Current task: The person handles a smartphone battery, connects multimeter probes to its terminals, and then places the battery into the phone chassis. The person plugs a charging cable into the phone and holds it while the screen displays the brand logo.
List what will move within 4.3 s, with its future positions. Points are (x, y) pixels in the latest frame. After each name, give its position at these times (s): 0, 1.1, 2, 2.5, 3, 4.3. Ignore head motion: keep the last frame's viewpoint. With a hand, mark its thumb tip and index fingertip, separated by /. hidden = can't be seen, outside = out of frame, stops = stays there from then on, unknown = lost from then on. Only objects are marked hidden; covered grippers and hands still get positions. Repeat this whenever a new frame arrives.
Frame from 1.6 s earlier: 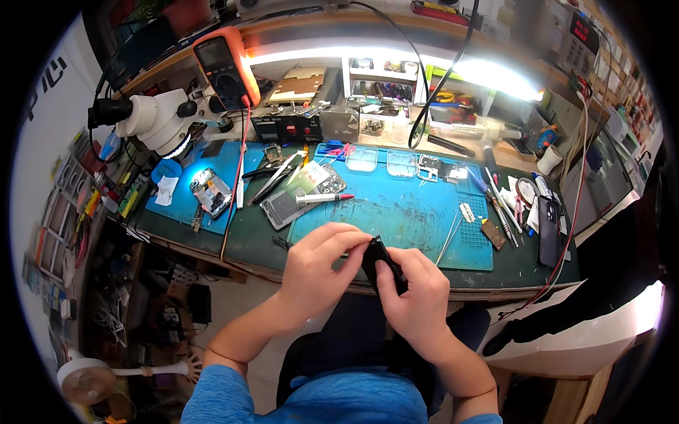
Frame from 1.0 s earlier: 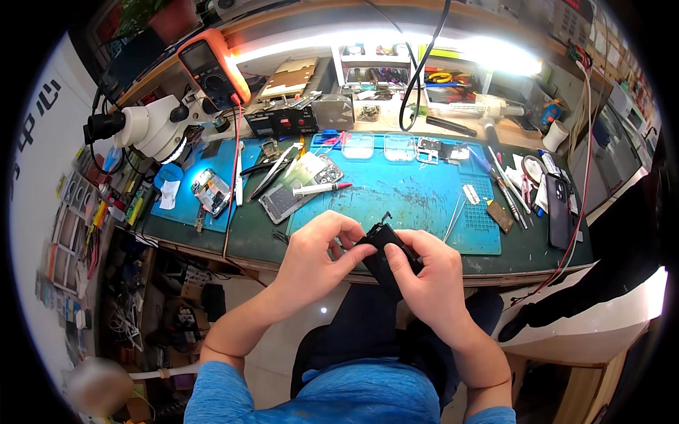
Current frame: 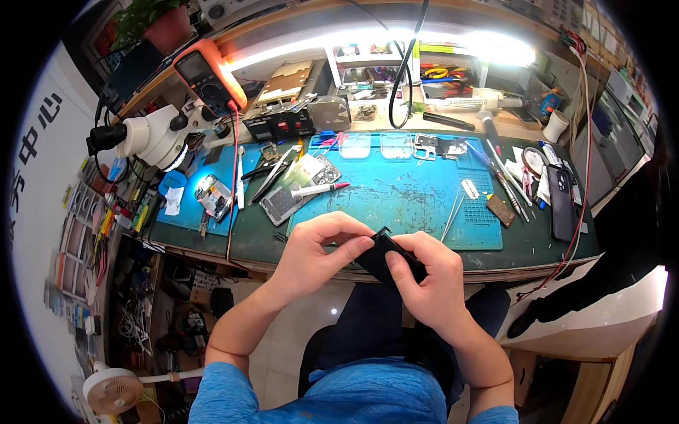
black phone battery: (386, 259) (391, 260) (394, 267) (404, 268) (401, 270) (418, 277)
opened Honor smartphone: (214, 197) (214, 197) (214, 197) (214, 197) (214, 197) (228, 197)
left hand: (362, 246)/(368, 236) (370, 260)/(371, 242) (374, 255)/(375, 233) (384, 281)/(386, 253) (386, 275)/(388, 269) (221, 189)/(204, 185)
right hand: (391, 257)/(392, 246) (396, 257)/(396, 244) (388, 258)/(393, 248) (405, 242)/(402, 239) (404, 269)/(415, 272) (421, 258)/(429, 270)

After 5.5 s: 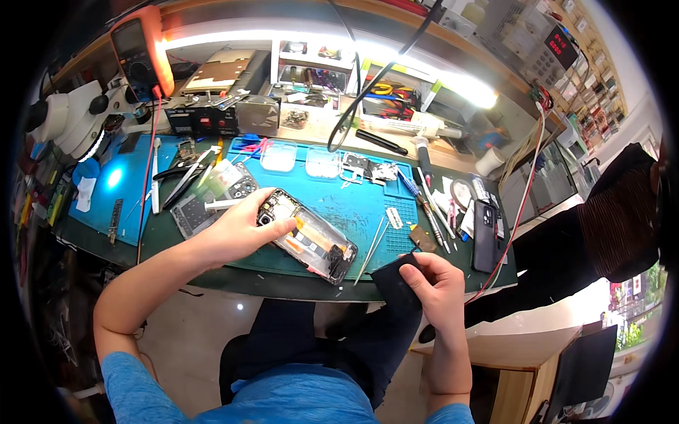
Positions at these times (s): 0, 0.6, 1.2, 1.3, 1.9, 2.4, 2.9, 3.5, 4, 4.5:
black phone battery: (399, 282) (319, 317) (340, 307) (331, 310) (392, 250) (326, 291) (334, 294) (327, 286) (331, 318) (326, 332)
left hand: (291, 224)/(276, 195) (308, 331)/(312, 310) (329, 318)/(325, 288) (321, 316)/(313, 282) (289, 273)/(276, 201) (309, 315)/(303, 291) (293, 289)/(299, 262) (300, 284)/(301, 276) (309, 334)/(315, 286) (293, 326)/(300, 314)
right hand: (402, 268)/(401, 260) (372, 239)/(383, 220) (338, 317)/(340, 295) (343, 314)/(345, 294) (402, 232)/(404, 226) (329, 285)/(332, 258) (348, 262)/(333, 262) (356, 271)/(328, 269) (343, 298)/(323, 288) (338, 356)/(314, 315)

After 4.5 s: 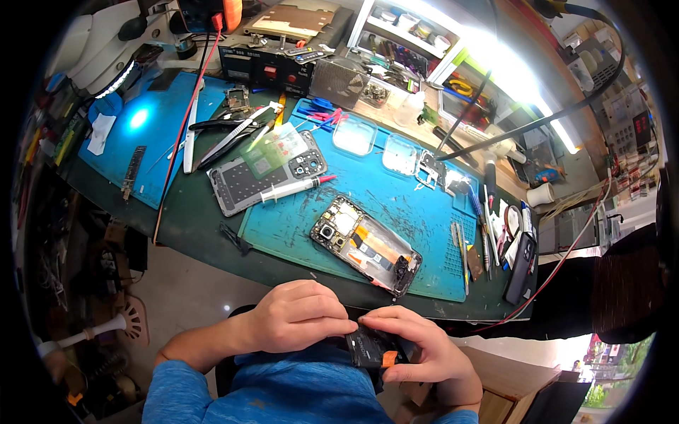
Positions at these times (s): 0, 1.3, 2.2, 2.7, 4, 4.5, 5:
black phone battery: (376, 348) (374, 256) (377, 254) (370, 257) (362, 257) stops
left hand: (338, 333)/(353, 325) (346, 295)/(351, 260) (345, 291)/(349, 260) (343, 292)/(350, 260) (327, 265)/(341, 219) (322, 266)/(351, 225) (326, 262)/(349, 225)
right hand: (384, 374)/(365, 327) (363, 293)/(380, 246) (367, 286)/(384, 250) (373, 263)/(371, 231) (370, 263)/(370, 232) stops

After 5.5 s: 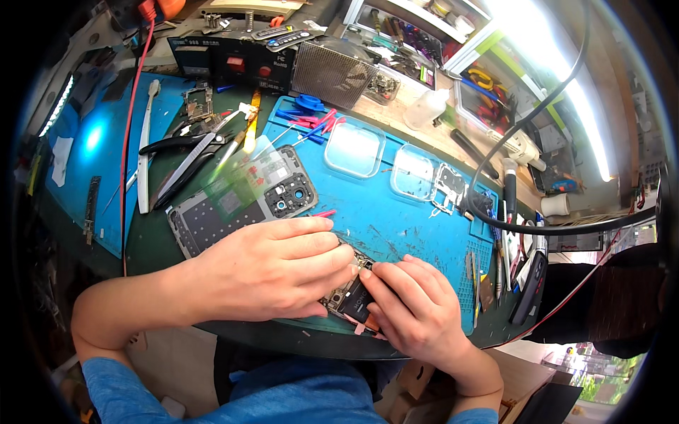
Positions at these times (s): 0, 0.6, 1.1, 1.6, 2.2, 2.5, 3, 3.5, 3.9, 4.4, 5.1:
black phone battery: (360, 301) (372, 287) (373, 286) (372, 287) (367, 302) (378, 302) (376, 291) (374, 289) stops
left hand: (322, 310)/(348, 269) (321, 307)/(348, 280) (314, 306)/(342, 285) (313, 305)/(342, 287) (320, 306)/(355, 275) (321, 307)/(360, 276) (317, 306)/(346, 283) (312, 306)/(344, 284) (309, 306)/(335, 286) (310, 299)/(334, 287) (307, 298)/(333, 287)
right hand: (372, 307)/(369, 273) (363, 324)/(360, 294) (362, 325)/(360, 292) (362, 324)/(359, 291) (369, 307)/(367, 284) (388, 300)/(393, 275) (362, 317)/(362, 291) (359, 319)/(357, 295) stops

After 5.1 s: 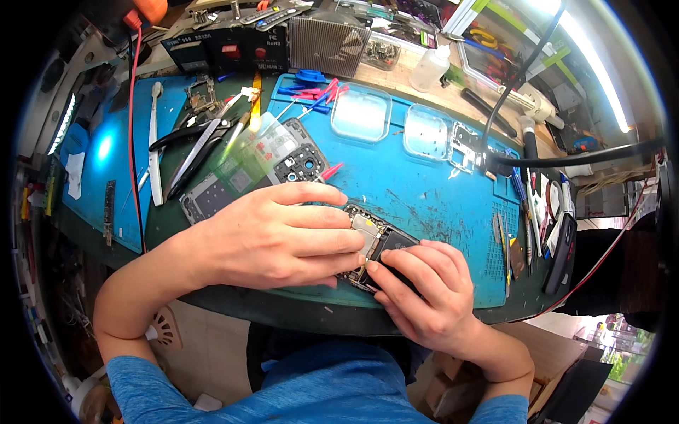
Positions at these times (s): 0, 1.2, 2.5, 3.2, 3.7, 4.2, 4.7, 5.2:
black phone battery: (396, 254) (404, 269) stops
white multi-head charging cable: hidden (614, 277) (492, 309) (421, 264) (527, 283) (527, 263) (530, 274) (534, 330)
left hand: (328, 273)/(353, 259) (333, 273)/(382, 233) (465, 357)/(465, 356) (404, 331)/(410, 335) (362, 330)/(375, 304) (321, 308)/(330, 296) (324, 307)/(335, 299) (340, 404)/(352, 415)
right hand: (382, 290)/(378, 264) (403, 304)/(420, 264) (452, 332)/(459, 327) (502, 348)/(498, 346) unknown

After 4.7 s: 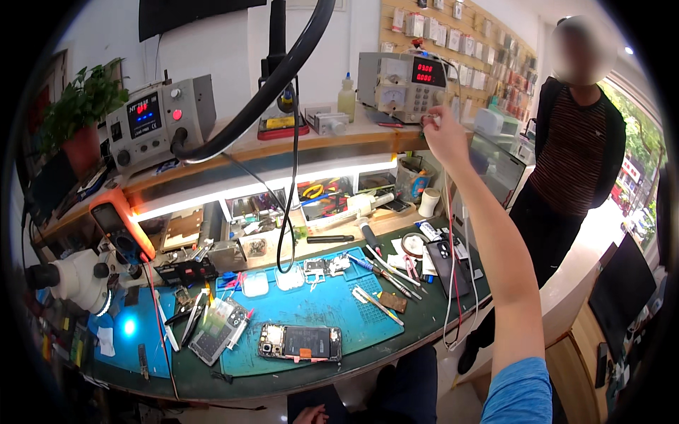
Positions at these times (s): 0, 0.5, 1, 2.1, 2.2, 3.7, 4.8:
opened Honor smartphone: (300, 342) (300, 342) (300, 342) (300, 342) (300, 342) (307, 311) (330, 282)
white multi-head charging cable: (450, 297) (444, 324) (441, 328) (437, 331) (437, 331) (422, 392) (396, 379)
left hand: (318, 415)/(322, 406) (298, 423)/(300, 421) outside (258, 345)/(237, 326) (257, 345)/(235, 326) (235, 328)/(225, 309) (270, 304)/(271, 291)
right hand: (423, 120)/(430, 114) (358, 351)/(349, 343) (359, 346)/(363, 343) (353, 325)/(364, 298) (354, 321)/(367, 286) (312, 303)/(291, 317) (352, 261)/(310, 279)

